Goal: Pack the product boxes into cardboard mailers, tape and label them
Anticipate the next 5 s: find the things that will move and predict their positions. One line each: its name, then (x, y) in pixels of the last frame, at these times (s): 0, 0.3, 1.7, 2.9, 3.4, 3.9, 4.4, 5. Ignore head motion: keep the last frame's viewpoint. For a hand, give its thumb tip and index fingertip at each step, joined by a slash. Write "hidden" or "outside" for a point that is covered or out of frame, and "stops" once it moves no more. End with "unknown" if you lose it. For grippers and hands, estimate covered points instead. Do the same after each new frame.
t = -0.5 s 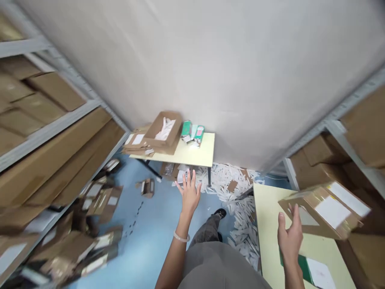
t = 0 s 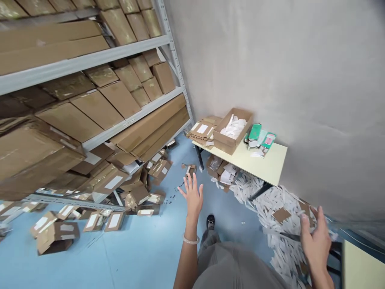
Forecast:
brown cardboard mailer with old white labels: (203, 130) (203, 130) (202, 132) (217, 116) (238, 159) (271, 245) outside outside
left hand: (199, 185)/(193, 174) (177, 165)/(171, 156) (179, 121)/(179, 116) (206, 102)/(209, 102) (234, 135)/(240, 135) (290, 206)/(301, 212) outside unknown
right hand: (303, 217)/(319, 207) (249, 171)/(261, 162) (199, 139)/(197, 130) (222, 118)/(223, 120) (241, 178)/(242, 179) outside outside outside

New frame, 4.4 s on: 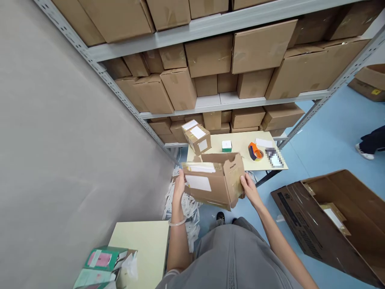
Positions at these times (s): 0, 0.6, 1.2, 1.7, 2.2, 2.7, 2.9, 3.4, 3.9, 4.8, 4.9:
small green product box with white top: (227, 146) (227, 146) (227, 146) (224, 147) (215, 135) stops
brown cardboard mailer with old white labels: (214, 181) (206, 158) (205, 155) (205, 156) (205, 157) (206, 157) (212, 151) (229, 144) stops
right hand: (241, 177)/(236, 174) (222, 153)/(217, 151) (223, 148)/(218, 147) (220, 144)/(225, 138) (212, 132)/(216, 126) (214, 142)/(213, 147) (223, 139)/(222, 141) (241, 141)/(243, 139) unknown

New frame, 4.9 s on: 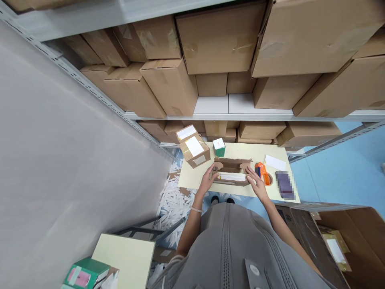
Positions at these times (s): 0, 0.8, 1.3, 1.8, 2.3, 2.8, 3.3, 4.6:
orange and blue tape dispenser: (263, 173) (263, 173) (263, 173) (263, 173) (262, 172) (264, 171) hidden (244, 167)
left hand: (217, 174)/(215, 164) (217, 169)/(221, 157) (225, 176)/(225, 164) (237, 177)/(237, 166) (238, 180)/(238, 167) (238, 181)/(237, 168) (238, 180)/(237, 167) (232, 165)/(228, 165)
right hand: (248, 177)/(245, 169) (248, 173)/(250, 157) (245, 177)/(247, 165) (251, 176)/(251, 165) (256, 179)/(258, 179) (263, 176)/(264, 178) unknown

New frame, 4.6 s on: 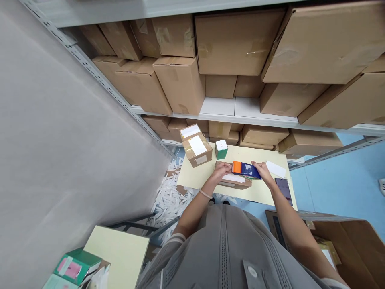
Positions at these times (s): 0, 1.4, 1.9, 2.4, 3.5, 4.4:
brown cardboard mailer with old white labels: (233, 178) (233, 186) (233, 186) (233, 186) (231, 189) (228, 177)
orange and blue tape dispenser: (245, 170) (246, 178) (246, 178) (246, 179) (234, 180) (275, 175)
left hand: (235, 167)/(230, 167) (207, 176)/(206, 178) (203, 184)/(204, 183) (210, 180)/(208, 186) (233, 202)/(224, 179) (213, 185)/(218, 166)
right hand: (251, 163)/(260, 172) (253, 171)/(259, 177) unknown

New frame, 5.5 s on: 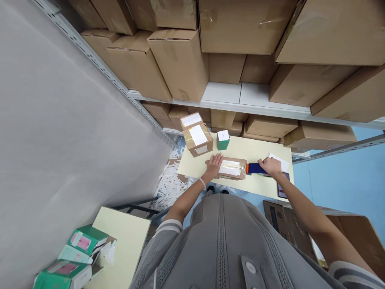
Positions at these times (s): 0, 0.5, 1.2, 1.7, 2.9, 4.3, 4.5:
left hand: (219, 177)/(223, 157) (244, 184)/(248, 162) (243, 182)/(248, 163) (243, 181)/(247, 163) (214, 162)/(214, 164) (215, 166)/(215, 162) (219, 175)/(214, 163)
right hand: (260, 160)/(264, 167) (258, 159)/(262, 163) (269, 167)/(270, 173) (258, 173)/(260, 171) (242, 163)/(239, 168) (247, 175)/(242, 172) (245, 173)/(243, 174)

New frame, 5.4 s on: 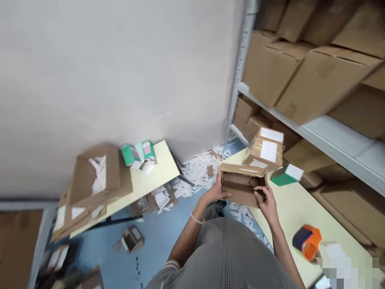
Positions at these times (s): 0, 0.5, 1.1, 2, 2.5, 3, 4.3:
brown cardboard mailer with old white labels: (242, 185) (193, 201) (148, 190) (144, 181) stops
strip of white packing paper: (95, 165) (95, 165) (95, 165) (95, 165) (95, 165) hidden (150, 177)
left hand: (234, 196)/(219, 167) (183, 217)/(168, 201) (141, 204)/(133, 193) (87, 183)/(82, 176) (115, 184)/(112, 180) (77, 185)/(85, 180) (137, 178)/(139, 174)
right hand: (256, 192)/(256, 189) (202, 202)/(206, 180) (156, 190)/(163, 172) (147, 182)/(155, 168) stops

